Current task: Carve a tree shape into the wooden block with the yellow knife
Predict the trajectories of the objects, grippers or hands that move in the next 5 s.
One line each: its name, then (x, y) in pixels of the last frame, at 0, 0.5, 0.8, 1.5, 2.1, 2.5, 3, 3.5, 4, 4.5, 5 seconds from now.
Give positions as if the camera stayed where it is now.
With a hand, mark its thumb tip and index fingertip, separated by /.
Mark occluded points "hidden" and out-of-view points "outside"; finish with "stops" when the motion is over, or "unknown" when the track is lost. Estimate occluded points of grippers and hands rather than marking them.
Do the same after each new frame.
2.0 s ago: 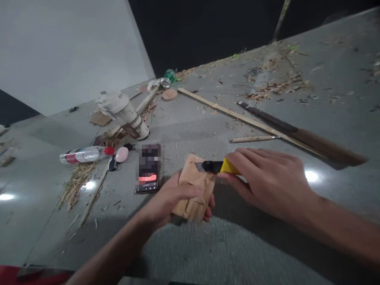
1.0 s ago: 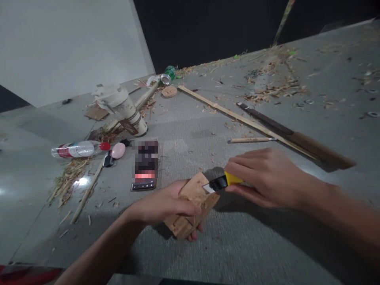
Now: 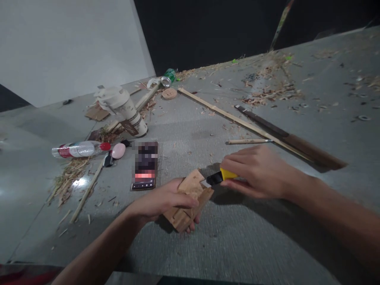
carved wooden block: (189, 200) (205, 235) (190, 200) (189, 196) (187, 194) (198, 210) (187, 185) (189, 186) (190, 186) (194, 191) (190, 186)
yellow utility knife: (227, 175) (253, 125) (232, 158) (224, 169) (225, 174) (251, 134) (219, 171) (217, 175) (218, 172) (243, 145) (217, 175)
left hand: (201, 205)/(204, 195) (211, 238)/(212, 223) (202, 201)/(202, 194) (201, 196)/(202, 192) (202, 194)/(201, 190) (210, 206)/(206, 197) (201, 180)/(199, 178) (203, 180)/(199, 178) (202, 180)/(202, 182) (207, 187)/(205, 187) (204, 181)/(195, 174)
right hand: (223, 184)/(231, 177) (239, 138)/(251, 145) (225, 165)/(236, 163) (217, 176)/(226, 172) (218, 183)/(227, 178) (235, 142)/(246, 147) (211, 176)/(221, 176) (209, 181)/(219, 180) (210, 178)/(221, 177) (232, 146)/(244, 153) (208, 181)/(220, 179)

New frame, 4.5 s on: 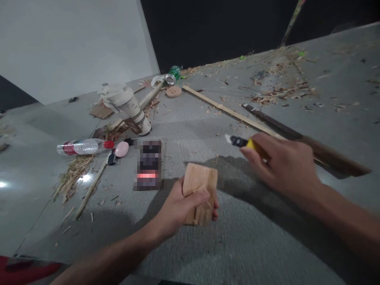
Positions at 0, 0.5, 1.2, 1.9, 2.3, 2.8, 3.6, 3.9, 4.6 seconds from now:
carved wooden block: (199, 194) (195, 188) (195, 188) (192, 187) (195, 190) (202, 203) (201, 203) (194, 188) (213, 221)
yellow utility knife: (253, 146) (223, 177) (227, 171) (226, 173) (226, 171) (294, 113) (281, 119) (231, 168) (293, 110)
left hand: (214, 191)/(211, 189) (209, 184)/(200, 175) (210, 188)/(209, 186) (204, 182)/(199, 177) (209, 183)/(204, 179) (216, 205)/(217, 199) (213, 200)/(208, 187) (206, 184)/(205, 180) (227, 230)/(221, 205)
right hand: (240, 147)/(253, 154) (215, 184)/(227, 182) (220, 170)/(234, 171) (216, 178)/(228, 178) (214, 178)/(230, 176) (279, 116)/(292, 134) (262, 125)/(276, 138) (223, 173)/(232, 173) (266, 125)/(278, 137)

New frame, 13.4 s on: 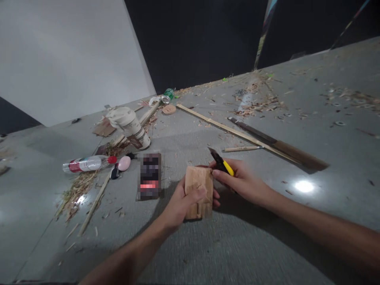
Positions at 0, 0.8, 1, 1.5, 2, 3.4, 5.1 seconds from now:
carved wooden block: (198, 192) (206, 193) (203, 191) (196, 197) (192, 190) (215, 179) hidden
yellow utility knife: (227, 167) (216, 165) (217, 163) (212, 166) (215, 163) (200, 164) (200, 164)
dark brown sandpaper piece: (101, 151) (101, 151) (101, 151) (101, 151) (101, 151) (77, 141) (203, 196)
left hand: (207, 188)/(209, 176) (219, 202)/(218, 190) (216, 198)/(215, 190) (201, 191)/(206, 182) (191, 174)/(196, 172) (80, 126)/(75, 124) (206, 243)/(215, 201)
right hand: (210, 171)/(209, 176) (216, 169)/(211, 160) (216, 165)/(211, 161) (216, 185)/(207, 178) (214, 168)/(211, 162) (216, 164)/(222, 170) (216, 187)/(207, 191)

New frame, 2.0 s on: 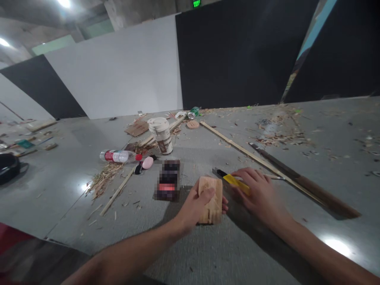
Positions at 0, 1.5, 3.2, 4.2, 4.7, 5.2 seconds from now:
carved wooden block: (210, 200) (233, 196) hidden (247, 206) (231, 219) (222, 200)
dark brown sandpaper piece: (130, 148) (119, 136) (216, 211) (214, 210) (215, 217) (216, 225)
left hand: (213, 184)/(214, 185) (126, 125)/(122, 122) (215, 258)/(228, 218) (212, 221)/(216, 203) (201, 211)/(204, 205) (203, 210)/(207, 212)
right hand: (232, 186)/(230, 180) (237, 182)/(241, 190) (232, 205)/(222, 206) (227, 187)/(223, 181) (228, 182)/(210, 192) (223, 204)/(224, 183)

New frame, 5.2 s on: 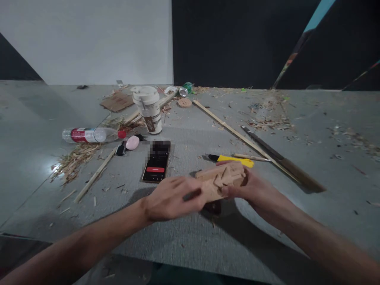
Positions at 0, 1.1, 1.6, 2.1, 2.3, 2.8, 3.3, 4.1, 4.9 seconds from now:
carved wooden block: (218, 182) (221, 193) (223, 186) (220, 200) (223, 187) (219, 210) (229, 195) (223, 203) (233, 183)
dark brown sandpaper piece: (213, 207) (208, 188) (208, 188) (208, 187) (208, 188) (208, 190) (209, 192) (207, 187) (208, 189)
left hand: (199, 192)/(203, 194) (194, 242)/(214, 203) (195, 243)/(214, 200) (194, 245)/(217, 202) (194, 246)/(215, 199) (194, 248)/(216, 200) (194, 253)/(219, 208) (199, 253)/(218, 203) (199, 253)/(220, 204)
right hand: (220, 185)/(220, 164) (221, 193)/(224, 196) (223, 191)/(223, 194) (226, 193)/(226, 198) (226, 193)/(227, 198) (227, 193)/(227, 198) (233, 189)/(237, 193) (231, 194)/(233, 199) (234, 187)/(237, 190)

